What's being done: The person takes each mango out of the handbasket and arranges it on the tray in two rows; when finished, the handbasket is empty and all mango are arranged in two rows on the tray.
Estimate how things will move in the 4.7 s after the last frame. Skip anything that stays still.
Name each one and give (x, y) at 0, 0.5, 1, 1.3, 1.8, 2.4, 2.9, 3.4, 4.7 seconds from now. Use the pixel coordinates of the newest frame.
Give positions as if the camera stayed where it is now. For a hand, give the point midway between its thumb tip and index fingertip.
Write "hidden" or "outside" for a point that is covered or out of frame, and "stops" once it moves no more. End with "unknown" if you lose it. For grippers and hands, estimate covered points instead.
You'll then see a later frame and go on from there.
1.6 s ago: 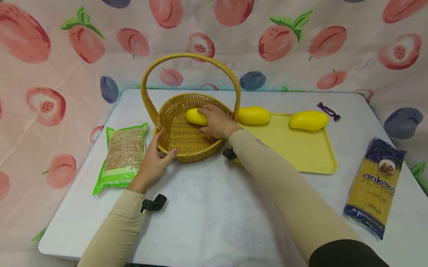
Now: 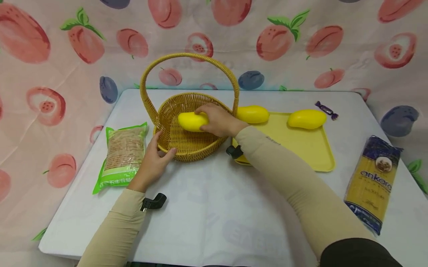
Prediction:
yellow mango: (194, 122) (196, 123) (201, 125) (208, 126) (222, 128) (242, 128) (262, 129) (283, 129) (305, 144)
right hand: (198, 121) (201, 122) (208, 124) (214, 126) (227, 128) (247, 130) (267, 130) (287, 131) (309, 144)

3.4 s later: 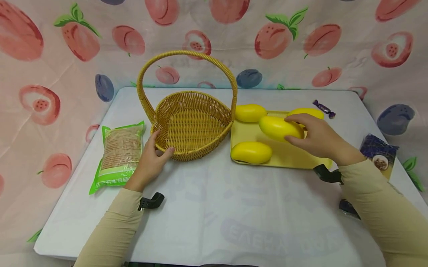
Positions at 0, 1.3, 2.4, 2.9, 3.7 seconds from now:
yellow mango: (281, 128) (303, 143) (310, 154) (307, 154) (310, 156)
right hand: (286, 130) (307, 143) (314, 153) (307, 152) (312, 154)

